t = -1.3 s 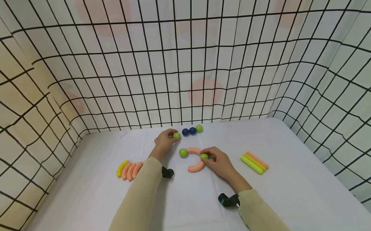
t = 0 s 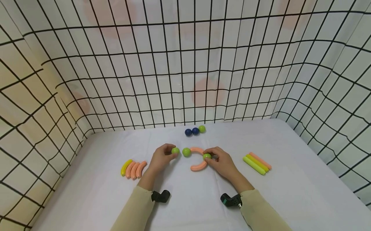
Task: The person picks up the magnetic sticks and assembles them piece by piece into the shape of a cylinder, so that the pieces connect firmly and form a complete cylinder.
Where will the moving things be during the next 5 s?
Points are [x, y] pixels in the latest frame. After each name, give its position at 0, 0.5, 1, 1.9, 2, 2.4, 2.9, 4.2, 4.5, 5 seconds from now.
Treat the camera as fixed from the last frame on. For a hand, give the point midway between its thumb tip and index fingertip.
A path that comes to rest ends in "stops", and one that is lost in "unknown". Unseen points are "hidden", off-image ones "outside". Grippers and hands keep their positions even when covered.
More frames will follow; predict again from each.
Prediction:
green magnetic ball: [175, 151] [181, 159] [184, 164] stops
left hand: [179, 150] [185, 159] [188, 163] [190, 164] [190, 164] [190, 163] [189, 162] [141, 149] [133, 152] [129, 159]
right hand: [206, 155] [206, 155] [202, 164] [202, 166] [202, 165] [206, 156] stops

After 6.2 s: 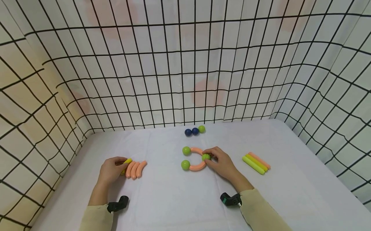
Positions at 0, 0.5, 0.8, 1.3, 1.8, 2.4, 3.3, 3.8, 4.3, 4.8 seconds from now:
yellow curved magnetic stick: [125, 164] [123, 162] [121, 156] [134, 149] [148, 147] [166, 151] [177, 157] stops
left hand: [130, 162] [128, 159] [125, 152] [137, 144] [151, 143] [170, 147] [182, 153] stops

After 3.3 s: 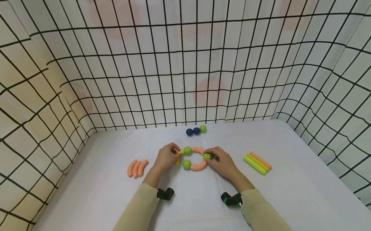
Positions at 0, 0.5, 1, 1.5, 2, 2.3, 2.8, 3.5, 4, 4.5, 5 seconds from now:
green magnetic ball: [187, 164] [187, 164] [187, 164] [186, 166] [186, 167] [185, 167] [185, 167] [187, 169] [192, 173] [196, 175] [200, 174]
green magnetic ball: [188, 151] [188, 150] [189, 149] [189, 149] [189, 149] [188, 149] [188, 149] [188, 150] [184, 154] [184, 158] [182, 160]
pink curved magnetic stick: [198, 150] [198, 150] [199, 149] [199, 150] [198, 150] [198, 150] [198, 150] [198, 150] [195, 152] [194, 153] [191, 153]
pink curved magnetic stick: [199, 167] [199, 167] [199, 167] [198, 169] [198, 170] [198, 169] [198, 169] [199, 170] [203, 170] [206, 168] [207, 166]
yellow curved magnetic stick: [179, 157] [179, 157] [180, 156] [181, 156] [183, 157] [183, 158] [183, 157] [183, 159] [183, 167] [185, 170] [189, 172]
right hand: [207, 156] [207, 156] [207, 156] [206, 157] [206, 158] [206, 158] [206, 157] [206, 157] [207, 155] [208, 154] [199, 168]

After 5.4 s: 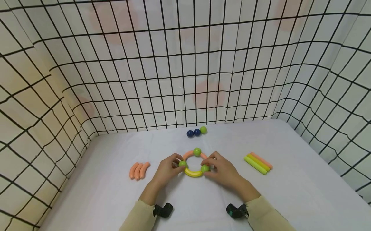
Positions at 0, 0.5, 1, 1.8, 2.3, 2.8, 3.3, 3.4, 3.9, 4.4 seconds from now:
pink straight magnetic stick: [262, 160] [262, 160] [262, 160] [262, 160] [262, 160] [262, 159] [262, 158] [262, 158] [261, 149] [247, 146]
right hand: [205, 169] [207, 165] [222, 150] [254, 146] [255, 150] [256, 151] [257, 151] [257, 150] [259, 140] [246, 136]

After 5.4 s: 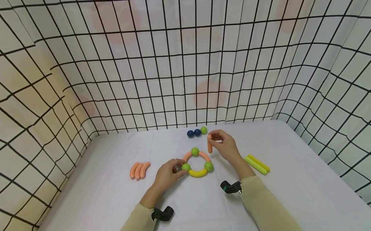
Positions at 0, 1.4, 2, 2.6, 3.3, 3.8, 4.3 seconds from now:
pink straight magnetic stick: [210, 144] [194, 142] stops
right hand: [212, 137] [195, 134] [199, 135] [218, 140] [246, 142] [254, 148] [255, 154]

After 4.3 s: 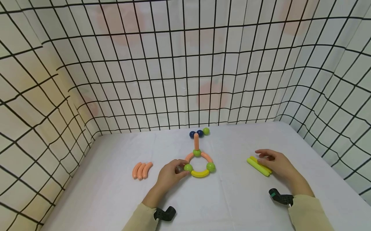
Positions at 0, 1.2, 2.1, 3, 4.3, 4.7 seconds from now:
yellow straight magnetic stick: [261, 164] [261, 161] [257, 150] [228, 149] [195, 156] [189, 158]
right hand: [258, 155] [259, 157] [256, 144] [230, 145] [198, 153] [192, 154]

